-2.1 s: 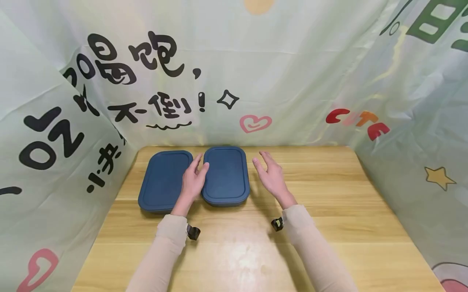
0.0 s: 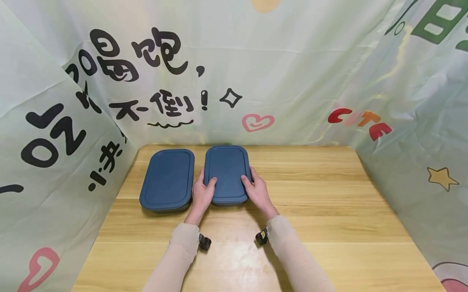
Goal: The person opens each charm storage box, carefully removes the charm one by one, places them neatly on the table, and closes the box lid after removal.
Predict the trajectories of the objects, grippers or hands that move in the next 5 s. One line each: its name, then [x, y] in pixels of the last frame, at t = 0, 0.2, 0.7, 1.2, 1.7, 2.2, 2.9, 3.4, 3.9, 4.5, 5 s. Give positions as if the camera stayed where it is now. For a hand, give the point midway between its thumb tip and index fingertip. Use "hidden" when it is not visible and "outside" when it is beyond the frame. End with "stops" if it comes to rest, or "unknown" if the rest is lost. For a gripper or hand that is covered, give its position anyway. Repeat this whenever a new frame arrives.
blue plastic lid: [227, 173] [227, 173] [227, 174] [226, 174] [226, 174] [227, 172] [231, 166] [245, 163] [256, 165] [261, 167] [264, 169]
left hand: [211, 173] [212, 172] [212, 173] [212, 172] [211, 173] [212, 170] [216, 163] [232, 160] [246, 160] [254, 162] [263, 165]
right hand: [250, 171] [250, 171] [249, 171] [248, 171] [250, 171] [249, 170] [254, 165] [268, 164] [274, 168] [275, 167] [266, 152]

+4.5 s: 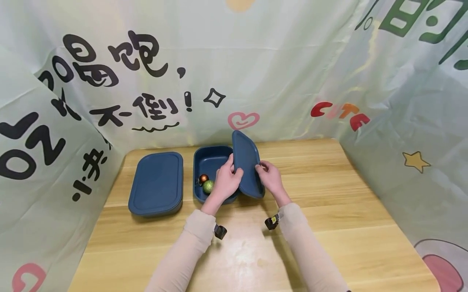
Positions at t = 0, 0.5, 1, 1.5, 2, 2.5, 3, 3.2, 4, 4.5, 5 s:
blue plastic lid: [248, 164] [251, 166] [254, 167] [258, 166] [269, 168] [275, 170] [278, 175] [278, 177] [277, 179] [277, 178] [288, 175]
left hand: [241, 159] [250, 162] [253, 161] [263, 161] [270, 180] [276, 190] [275, 195] [276, 196] [279, 196] [280, 195] [292, 192]
right hand: [262, 163] [252, 149] [250, 148] [261, 149] [282, 151] [296, 157] [297, 164] [297, 168] [289, 174] [289, 183] [300, 179]

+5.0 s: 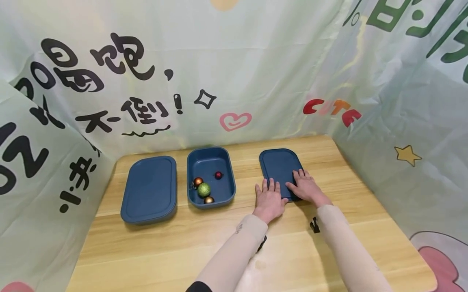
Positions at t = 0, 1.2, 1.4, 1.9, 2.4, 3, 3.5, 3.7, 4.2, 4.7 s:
left hand: [287, 191] [294, 183] [289, 175] [250, 162] [210, 162] [164, 168] [136, 177] [130, 181] [128, 186] [130, 188]
right hand: [295, 177] [302, 172] [301, 169] [275, 160] [249, 162] [224, 164] [194, 172] [186, 173] [176, 173] [175, 177]

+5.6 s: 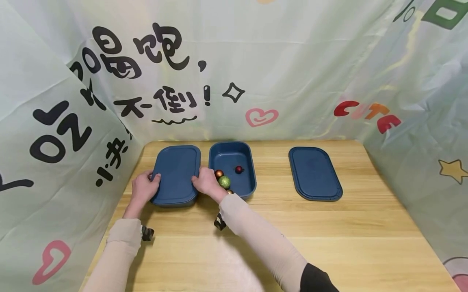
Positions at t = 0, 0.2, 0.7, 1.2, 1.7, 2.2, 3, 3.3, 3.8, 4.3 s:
blue plastic lid: [176, 174] [177, 174] [181, 173] [182, 173] [184, 172] [183, 170] [188, 166] [197, 164] [211, 161] [229, 155]
left hand: [159, 173] [160, 173] [165, 172] [166, 172] [169, 172] [168, 168] [171, 166] [177, 160] [193, 155] [212, 146]
right hand: [199, 177] [200, 177] [204, 175] [203, 175] [205, 172] [205, 173] [212, 168] [222, 166] [236, 160] [252, 156]

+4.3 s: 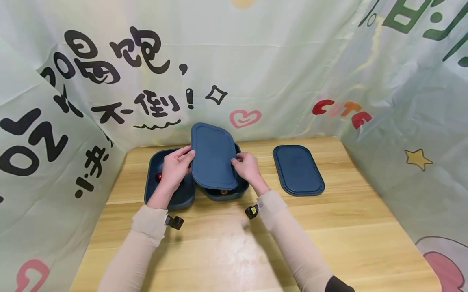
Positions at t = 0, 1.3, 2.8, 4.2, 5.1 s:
blue plastic lid: [214, 157] [248, 162] [255, 172] [268, 174] [268, 178]
left hand: [197, 148] [240, 151] [255, 160] [275, 197] [276, 200]
right hand: [237, 156] [247, 143] [251, 146] [283, 157] [287, 163]

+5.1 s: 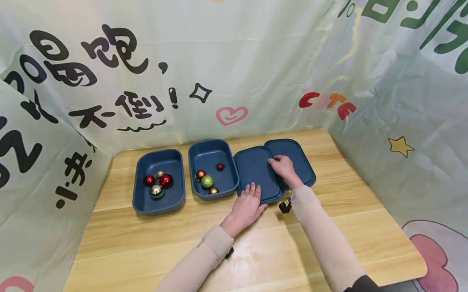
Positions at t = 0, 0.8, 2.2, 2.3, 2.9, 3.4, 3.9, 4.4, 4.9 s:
blue plastic lid: [257, 174] [258, 176] [258, 171] [258, 171] [257, 166] stops
left hand: [267, 196] [269, 197] [277, 200] [278, 200] [277, 195] [276, 192] [251, 180] [205, 163] [197, 162]
right hand: [276, 158] [270, 165] [271, 174] [271, 174] [270, 171] [269, 169] [269, 161] [245, 158] [221, 167]

